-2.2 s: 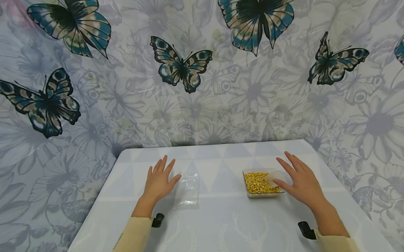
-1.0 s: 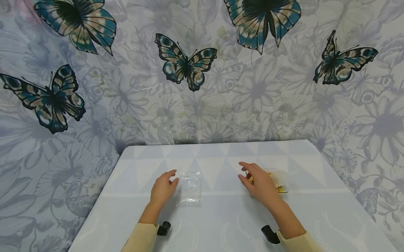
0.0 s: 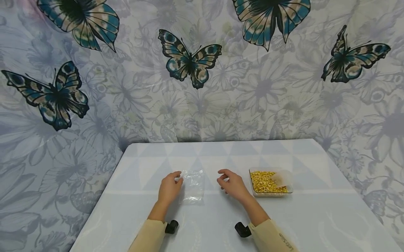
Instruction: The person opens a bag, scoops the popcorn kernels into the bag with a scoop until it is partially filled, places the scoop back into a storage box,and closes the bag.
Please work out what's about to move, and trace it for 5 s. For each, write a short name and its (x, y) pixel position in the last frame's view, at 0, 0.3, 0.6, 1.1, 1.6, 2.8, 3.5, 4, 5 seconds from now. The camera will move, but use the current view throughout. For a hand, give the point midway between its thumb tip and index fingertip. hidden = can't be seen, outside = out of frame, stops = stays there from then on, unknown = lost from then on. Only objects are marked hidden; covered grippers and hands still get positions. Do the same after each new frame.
small clear plastic zip bag: (192, 187) (192, 187) (192, 187) (193, 186) (194, 187) (197, 195) (208, 196) (215, 198) (224, 178)
left hand: (181, 177) (182, 176) (183, 175) (182, 174) (184, 176) (189, 177) (207, 176) (215, 178) (227, 183)
right hand: (218, 177) (213, 178) (209, 177) (206, 176) (203, 175) (210, 180) (215, 179) (222, 181) (229, 178)

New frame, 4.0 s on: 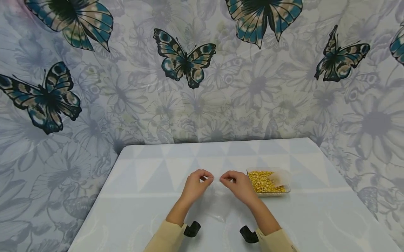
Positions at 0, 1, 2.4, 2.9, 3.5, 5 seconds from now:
small clear plastic zip bag: (214, 200) (222, 179) (223, 181) stops
left hand: (213, 179) (225, 184) (225, 183) (224, 183) (222, 186) (220, 184)
right hand: (221, 181) (227, 179) (225, 189) (225, 188) (227, 190) (229, 181)

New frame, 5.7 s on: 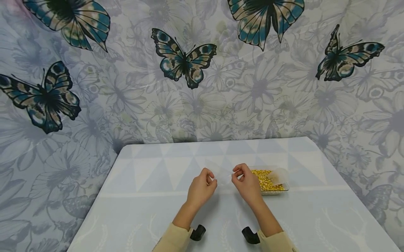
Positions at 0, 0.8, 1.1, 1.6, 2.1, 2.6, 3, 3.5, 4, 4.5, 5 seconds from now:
left hand: (214, 180) (227, 177) (223, 173) (218, 172) stops
right hand: (233, 175) (228, 171) (225, 169) (226, 172) (226, 170) (225, 171) (225, 171) (224, 173) (223, 173) (230, 171) (251, 174)

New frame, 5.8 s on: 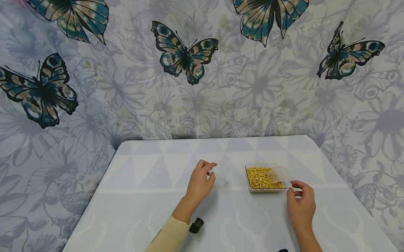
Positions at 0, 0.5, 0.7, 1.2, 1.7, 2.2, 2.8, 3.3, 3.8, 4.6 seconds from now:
clear storage box of popcorn kernels: (266, 179) (266, 179) (266, 179) (265, 179) (263, 178) (260, 177) (253, 176) (245, 175) (240, 174) (239, 174)
left hand: (215, 170) (214, 170) (214, 170) (213, 171) (213, 171) (212, 171) (210, 170) (209, 169) (207, 169) (205, 167)
right hand: (294, 187) (286, 186) (285, 186) (284, 186) (282, 185) (278, 184) (271, 182) (263, 181) (256, 180) (268, 172)

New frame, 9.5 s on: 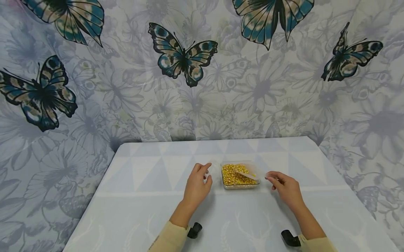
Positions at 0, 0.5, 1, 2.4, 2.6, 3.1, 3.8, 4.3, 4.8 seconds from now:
translucent plastic scoop: (247, 171) (246, 170) (244, 169) (234, 169) (233, 169) (234, 170) (244, 166) (252, 171) (254, 173)
right hand: (268, 177) (269, 176) (267, 175) (252, 172) (252, 171) (251, 172) (267, 169) (273, 175) (274, 177)

